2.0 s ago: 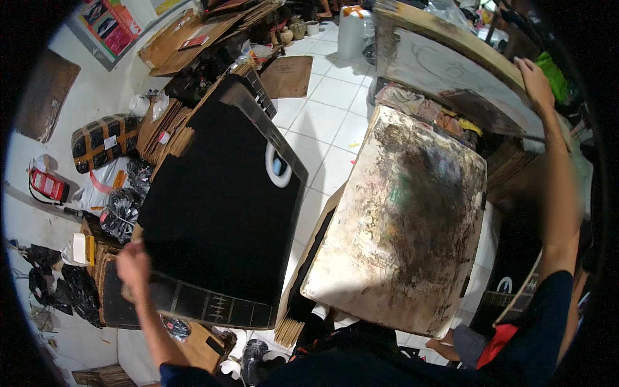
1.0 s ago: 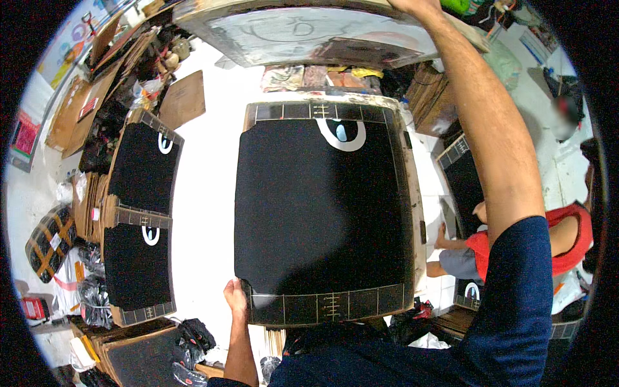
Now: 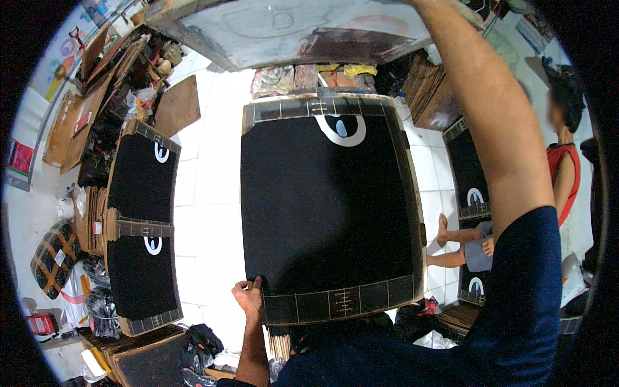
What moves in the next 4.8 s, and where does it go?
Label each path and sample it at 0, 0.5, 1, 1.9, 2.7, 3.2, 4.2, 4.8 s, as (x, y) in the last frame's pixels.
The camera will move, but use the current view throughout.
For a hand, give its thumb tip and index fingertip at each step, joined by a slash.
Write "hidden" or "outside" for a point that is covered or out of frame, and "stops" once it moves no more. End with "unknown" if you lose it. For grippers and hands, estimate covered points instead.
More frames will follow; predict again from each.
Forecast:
wooden screen-printing frame: (305, 29) (327, 119) (321, 164) (321, 170) (320, 168) (323, 167) (335, 151) (329, 36)
squeegee: hidden (351, 69) (341, 96) (352, 134) (359, 146) (356, 127) (350, 90) (350, 90)
board with black eye-print fabric: (331, 205) (345, 217) stops
left hand: (259, 279)/(248, 284) (211, 189)/(226, 171) (291, 238)/(270, 226) (298, 245)/(280, 228) (298, 243)/(281, 226) (293, 240)/(281, 222) (298, 226)/(278, 204) (274, 315)/(272, 314)
right hand: outside (368, 121)/(374, 113) (341, 111)/(346, 86) (355, 141)/(350, 128) (359, 162)/(354, 149) (358, 137)/(353, 123) (356, 193)/(367, 172) outside/(392, 8)

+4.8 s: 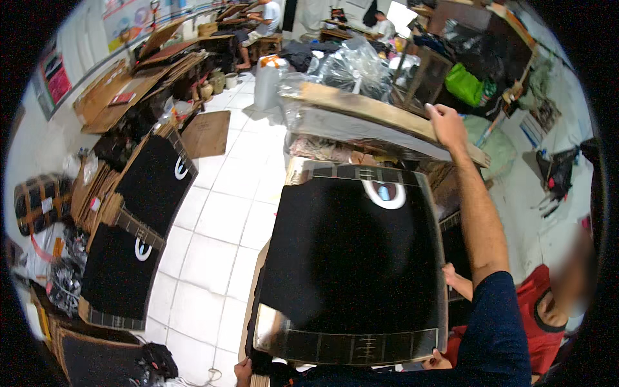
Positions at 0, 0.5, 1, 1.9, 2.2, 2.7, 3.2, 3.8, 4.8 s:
wooden screen-printing frame: (382, 124) (374, 114) (374, 115) (368, 121) (372, 120) (371, 118) (373, 132) (346, 222) (337, 225)
squeegee: (384, 169) (384, 169) (384, 169) (384, 169) (384, 169) (384, 169) (384, 169) (384, 169) (378, 194)
board with black eye-print fabric: (253, 305) (258, 309) (215, 292) (289, 268) (335, 269) (337, 267) (341, 263) (337, 307) (337, 307)
left hand: (250, 357)/(247, 356) (244, 364)/(243, 362) (180, 322)/(182, 324) (201, 319)/(204, 329) (264, 320)/(249, 324) (261, 315)/(239, 313) (262, 300)/(237, 296) (281, 268)/(269, 274) (304, 294)/(301, 272)
right hand: (428, 105)/(431, 112) (434, 94)/(436, 99) (432, 88)/(433, 90) (421, 97)/(424, 97) (423, 93)/(426, 96) (423, 76)/(429, 86) (420, 103)/(421, 104) (377, 207)/(383, 189) (372, 213)/(371, 200)

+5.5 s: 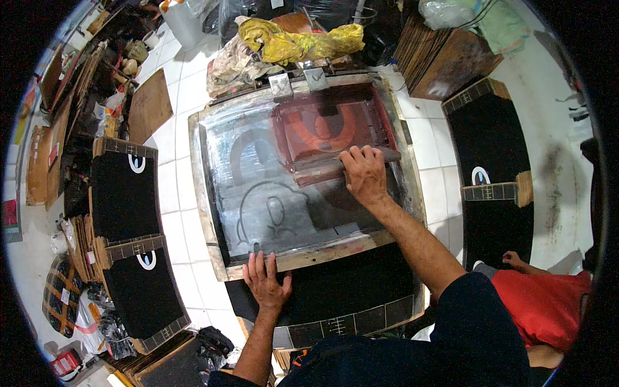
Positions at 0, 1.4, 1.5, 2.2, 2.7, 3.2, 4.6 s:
wooden screen-printing frame: (302, 174) (312, 179) (316, 179) outside outside (293, 8) (277, 8)
squeegee: (346, 164) (334, 102) stops
board with black eye-print fabric: hidden hidden hidden (266, 278) (227, 279) (116, 332) (319, 229)
left hand: (286, 272)/(272, 254) (286, 277)/(272, 263) (290, 282)/(266, 260) (282, 324)/(277, 322) (228, 327)/(231, 326) outside (258, 301)/(240, 303)
right hand: (350, 166)/(345, 158) (342, 239)/(348, 220) (354, 239)/(369, 221) outside outside outside unknown

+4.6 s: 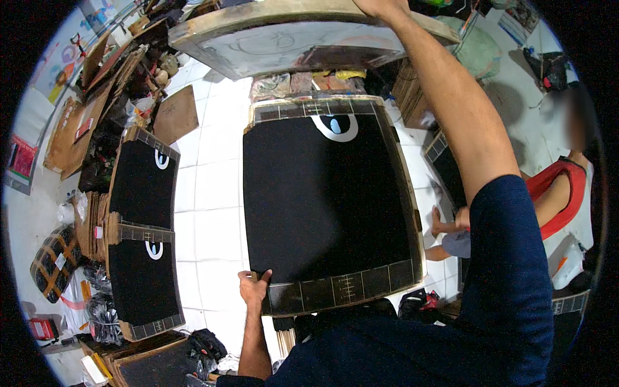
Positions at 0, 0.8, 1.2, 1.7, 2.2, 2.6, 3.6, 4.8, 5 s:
wooden screen-printing frame: (309, 41) (320, 155) (317, 162) (317, 164) (316, 163) (319, 161) (320, 153) (314, 38) (313, 34)
squeegee: (344, 91) (344, 91) (333, 96) (338, 100) (335, 94) (354, 128) (335, 94) hidden hidden
board with black eye-print fabric: (329, 203) (338, 242) stops
left hand: (269, 272)/(250, 276) (247, 223)/(265, 225) (297, 240)/(280, 221) (296, 242)/(281, 220) (299, 240)/(282, 220) (297, 235)/(282, 216) (292, 229)/(283, 215) (279, 321)/(282, 321) (276, 326)/(273, 325)
right hand: outside (350, 165)/(353, 147) (332, 108)/(333, 93) (334, 113)/(337, 104) (331, 108)/(335, 99) (353, 152)/(351, 143) (331, 101)/(328, 89) outside outside

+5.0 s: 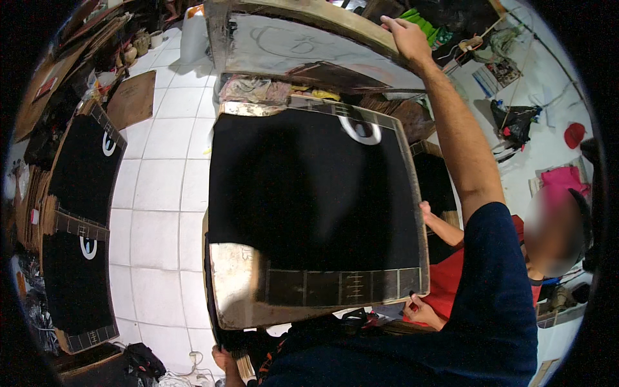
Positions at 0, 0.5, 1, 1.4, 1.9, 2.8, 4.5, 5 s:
wooden screen-printing frame: (319, 46) (315, 47) (317, 47) (317, 48) (318, 50) (316, 37) (354, 49) (349, 51)
board with black eye-print fabric: (209, 281) (118, 259) (117, 233) (266, 224) (285, 225) (284, 213) (309, 254) (309, 254)
left hand: (221, 346)/(217, 345) (74, 338)/(70, 338) (75, 362)/(86, 368) (176, 287)/(183, 296) (216, 292)/(206, 295) (213, 288)/(198, 292) (334, 167)/(334, 147) (353, 197)/(351, 179)
right hand: (385, 20)/(387, 26) (382, 16)/(384, 20) (377, 16)/(380, 22) (384, 15)/(385, 23) (382, 8)/(386, 16) outside/(385, 5) outside/(388, 0) unknown

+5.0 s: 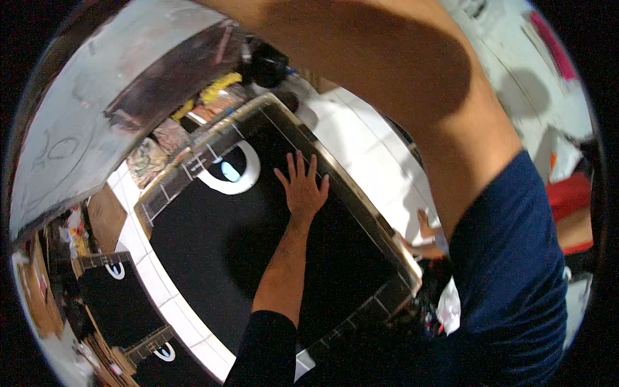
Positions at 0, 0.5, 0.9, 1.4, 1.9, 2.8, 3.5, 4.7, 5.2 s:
wooden screen-printing frame: (104, 108) (100, 123) (224, 217) (234, 210) (236, 217) (238, 220) (235, 219) (135, 166) (139, 92)
squeegee: hidden hidden (175, 136) (212, 138) (217, 142) (259, 189) (255, 178) hidden hidden
left hand: (331, 179)/(315, 158) (367, 229)/(348, 209) (196, 332)/(196, 297) (275, 306)/(242, 304) (276, 311)/(245, 305) (275, 309)/(245, 303) (255, 313)/(241, 304) (218, 350)/(214, 354) (314, 363)/(308, 362)

